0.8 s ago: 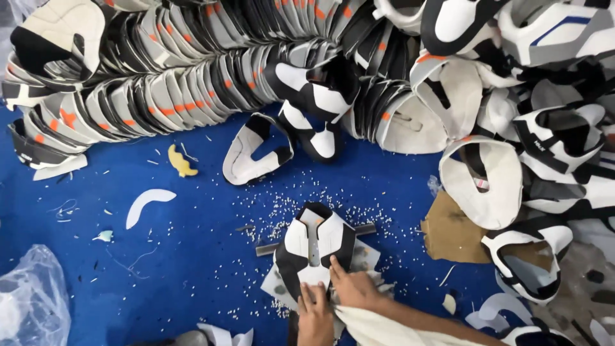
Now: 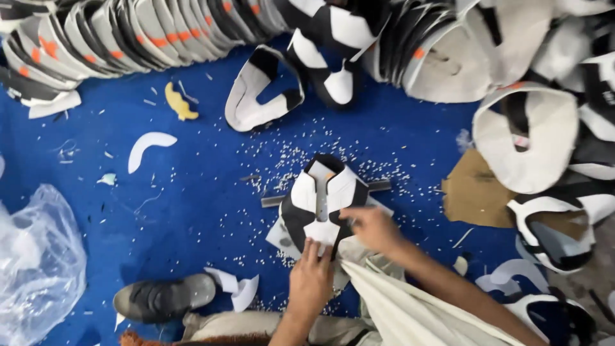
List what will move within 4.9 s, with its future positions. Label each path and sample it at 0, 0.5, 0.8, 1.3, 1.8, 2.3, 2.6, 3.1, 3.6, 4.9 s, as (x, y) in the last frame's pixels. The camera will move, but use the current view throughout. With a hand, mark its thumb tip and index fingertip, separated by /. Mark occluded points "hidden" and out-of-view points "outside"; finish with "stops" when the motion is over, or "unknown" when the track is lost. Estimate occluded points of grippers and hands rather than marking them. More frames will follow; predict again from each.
flat metal hammering bar: hidden (298, 290) (281, 298) (314, 245) (263, 336) (266, 249) (306, 234) (301, 234) (297, 233) (293, 235)
small metal hole punch: hidden (322, 190) (321, 189) (324, 184) (328, 179) (324, 168) (322, 176) (321, 189) (326, 175) hidden
left hand: (327, 270)/(323, 246) (304, 345)/(275, 295) outside/(270, 309) (320, 294)/(295, 276) (306, 323)/(278, 315) (311, 290)/(282, 277) (319, 283)/(295, 264) (316, 281)/(296, 269) (314, 278)/(294, 268) (301, 283)/(285, 274)
right hand: (355, 224)/(344, 211) (319, 195)/(319, 196) (320, 195)/(319, 198) (322, 209)/(313, 198) (322, 187)/(318, 190) (322, 175)/(315, 177) (327, 201)/(321, 196) (326, 192)/(318, 188) (325, 183)/(315, 179) (304, 206)/(297, 202)

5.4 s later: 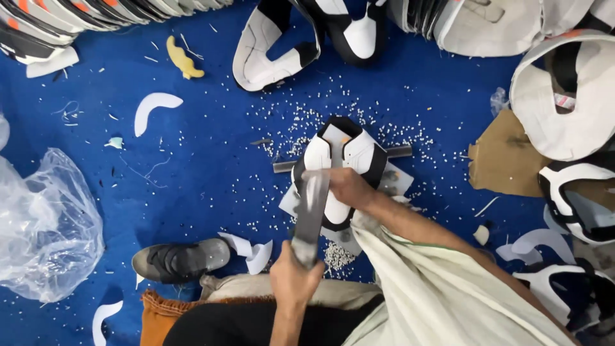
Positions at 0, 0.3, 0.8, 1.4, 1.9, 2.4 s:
flat metal hammering bar: (309, 217) (220, 262) (243, 269) (307, 198) (288, 215) (299, 269)
small metal hole punch: hidden (319, 148) (325, 145) (323, 145) (321, 146) (425, 138)
left hand: (313, 259)/(296, 258) (287, 274)/(268, 270) (309, 264)/(280, 251) (317, 241)/(295, 234) (315, 244)/(292, 238) (283, 272)/(264, 253)
right hand: (322, 175)/(316, 172) (316, 153)/(311, 154) (320, 149)/(317, 151) (323, 155)/(317, 151) (320, 147)/(317, 139) (434, 132)/(424, 130)

